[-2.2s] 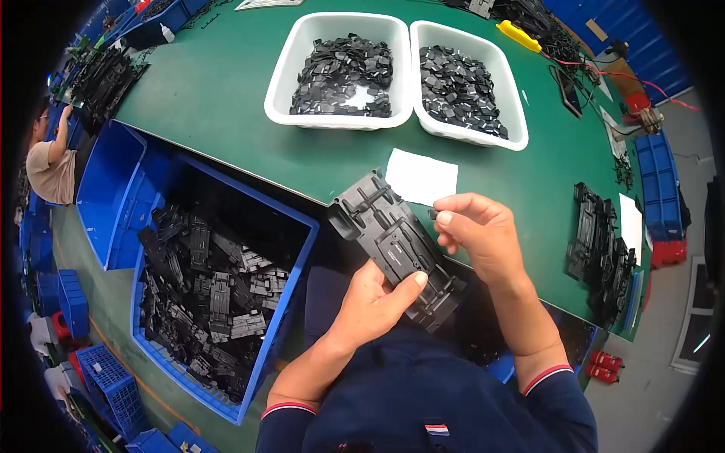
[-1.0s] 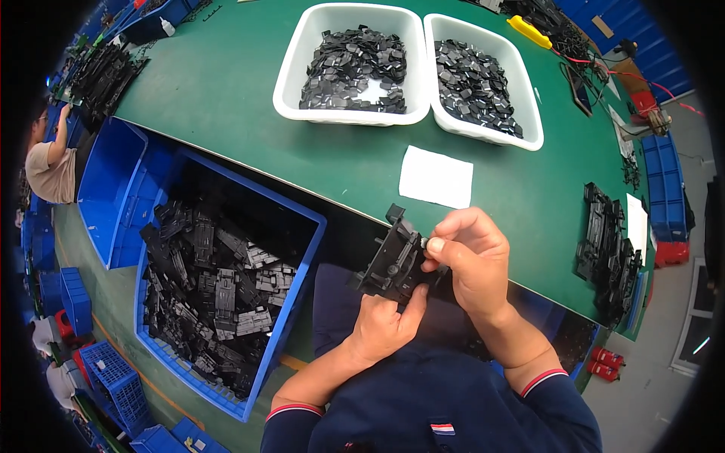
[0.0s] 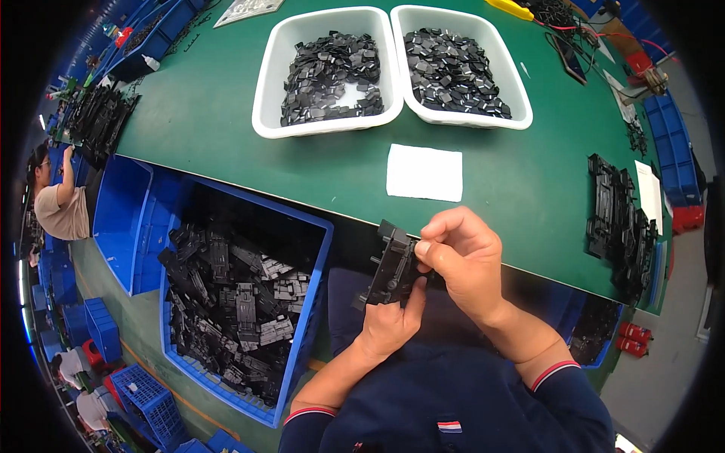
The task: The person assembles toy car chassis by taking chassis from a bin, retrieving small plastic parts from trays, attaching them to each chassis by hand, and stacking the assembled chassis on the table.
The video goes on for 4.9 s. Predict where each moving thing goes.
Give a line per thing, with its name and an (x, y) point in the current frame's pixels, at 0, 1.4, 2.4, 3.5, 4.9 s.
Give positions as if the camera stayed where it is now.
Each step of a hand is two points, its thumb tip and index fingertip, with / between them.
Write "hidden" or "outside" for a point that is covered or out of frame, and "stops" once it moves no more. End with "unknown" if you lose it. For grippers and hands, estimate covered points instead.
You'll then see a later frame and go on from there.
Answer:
black toy car chassis: (393, 272) (383, 274) (346, 260) (394, 216) (388, 209)
small black plastic part: hidden hidden hidden (444, 162) (429, 177)
left hand: (423, 282)/(420, 257) (416, 281)/(415, 261) (373, 278)/(377, 269) (410, 233)/(405, 199) (415, 227)/(417, 210)
right hand: (422, 242)/(427, 233) (408, 250)/(414, 240) (344, 96)/(346, 94) (448, 162)/(441, 155) (443, 181)/(438, 172)

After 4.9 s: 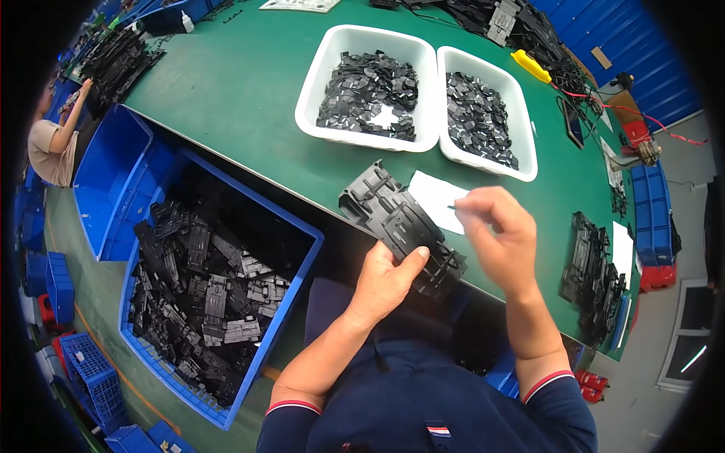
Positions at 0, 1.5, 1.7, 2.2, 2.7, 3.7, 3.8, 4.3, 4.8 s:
black toy car chassis: (402, 229) (420, 247) (421, 247) (424, 247) (425, 247) (428, 247) stops
small black plastic part: (452, 207) hidden (423, 287) (424, 288) (424, 287) (428, 288) stops
left hand: (425, 249)/(427, 234) (437, 301)/(437, 291) (438, 300)/(436, 290) (440, 301)/(438, 288) (440, 300)/(439, 287) (442, 301)/(440, 291) (443, 302)/(440, 292) (445, 311)/(443, 303) (448, 312)/(446, 302)

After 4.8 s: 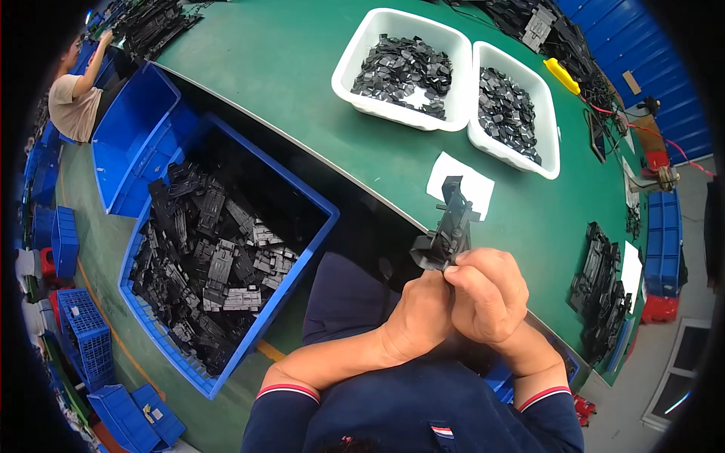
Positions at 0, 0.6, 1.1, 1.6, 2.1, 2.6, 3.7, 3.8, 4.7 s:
black toy car chassis: (449, 232) (435, 232) (439, 239) (429, 251) (445, 283) (473, 304) (538, 276) (541, 276) (568, 243)
left hand: (458, 298)/(457, 287) (454, 298)/(457, 277) (454, 302)/(458, 288) (447, 302)/(456, 269) (452, 304)/(460, 266) (479, 315)/(483, 284) (521, 327)/(525, 300) (521, 327)/(526, 300) (553, 267)/(551, 241)
right hand: (458, 267)/(456, 268) (447, 271)/(452, 258) (450, 274)/(451, 264) (463, 265)/(480, 247) (483, 275)/(487, 255) (502, 294)/(503, 276) (520, 329)/(555, 277) (517, 326)/(556, 274) (562, 263)/(589, 255)

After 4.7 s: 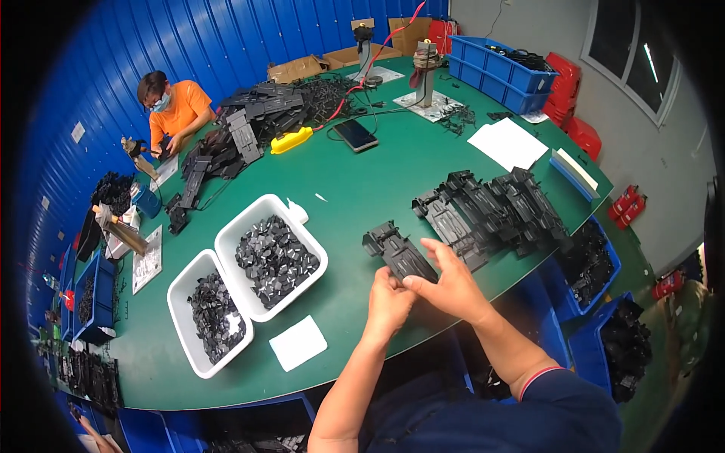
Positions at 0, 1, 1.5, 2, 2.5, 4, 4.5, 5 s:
black toy car chassis: (402, 258) (417, 245) stops
black toy car chassis: hidden hidden hidden outside outside (273, 452) (280, 443) (286, 409)
small black plastic part: hidden hidden hidden hidden hidden hidden (275, 257) (322, 318)
left hand: (418, 281)/(400, 265) (428, 347)/(425, 328) outside outside outside outside/(279, 448) (301, 450)/(286, 438) (292, 417)/(285, 398)
right hand: (411, 281)/(427, 238) (471, 290)/(472, 289) (396, 333)/(413, 337) (373, 330)/(402, 330) (387, 306)/(405, 314) (283, 261)/(276, 258) (279, 258)/(279, 254) (326, 318)/(324, 314)

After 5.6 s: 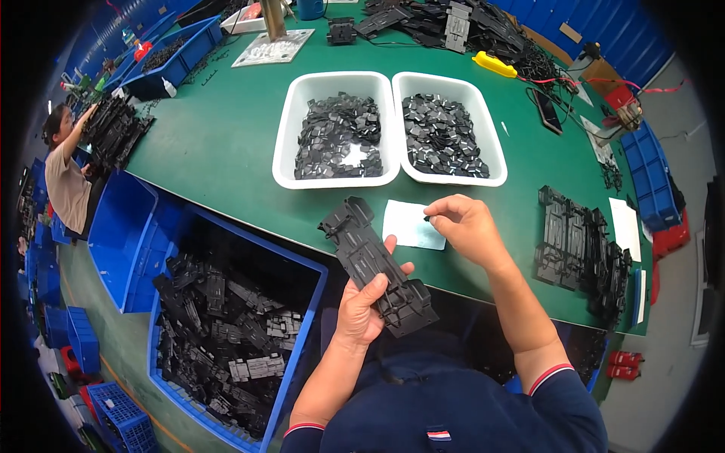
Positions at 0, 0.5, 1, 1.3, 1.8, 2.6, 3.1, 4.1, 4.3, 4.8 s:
black toy car chassis: (376, 267) (380, 266) (379, 265) (381, 266) (374, 266) (362, 268) (363, 282) (375, 264) stops
small black plastic part: (427, 219) (421, 216) (420, 215) (424, 212) (416, 214) (448, 272) (448, 305) (420, 222) (418, 220) (426, 215)
right hand: (433, 219)/(429, 212) (426, 215)/(425, 208) (426, 213)/(427, 206) (434, 213)/(431, 206) (423, 213)/(417, 203) (462, 289)/(460, 290) (465, 325)/(462, 325) (424, 219)/(433, 213) (422, 216)/(431, 209) (434, 215)/(442, 214)

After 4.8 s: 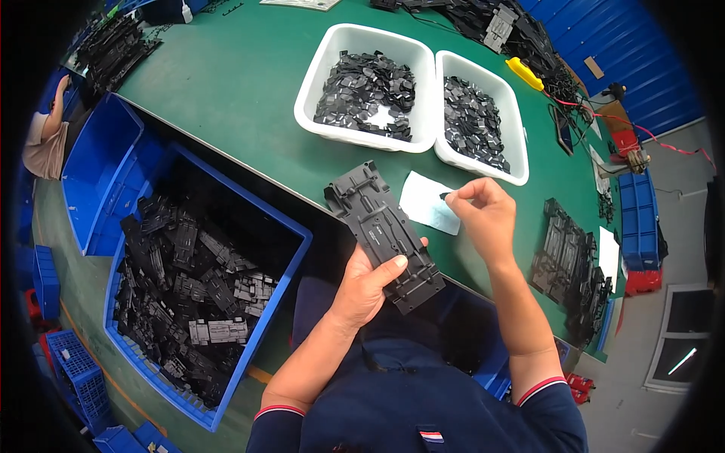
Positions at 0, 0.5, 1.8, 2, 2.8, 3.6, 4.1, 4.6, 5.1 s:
black toy car chassis: (385, 237) (386, 238) (380, 238) (379, 238) (381, 239) (377, 246) (371, 253) stops
small black plastic part: (444, 196) (458, 280) (449, 282) (447, 282) (443, 281) (444, 293) (439, 287) stops
right hand: (452, 198)/(460, 198) (471, 298)/(470, 299) (467, 303)/(464, 302) (466, 303)/(461, 301) (459, 302)/(457, 300) (455, 304)/(462, 308) (446, 288)/(447, 290) (443, 288)/(442, 296) (445, 291)/(445, 300)

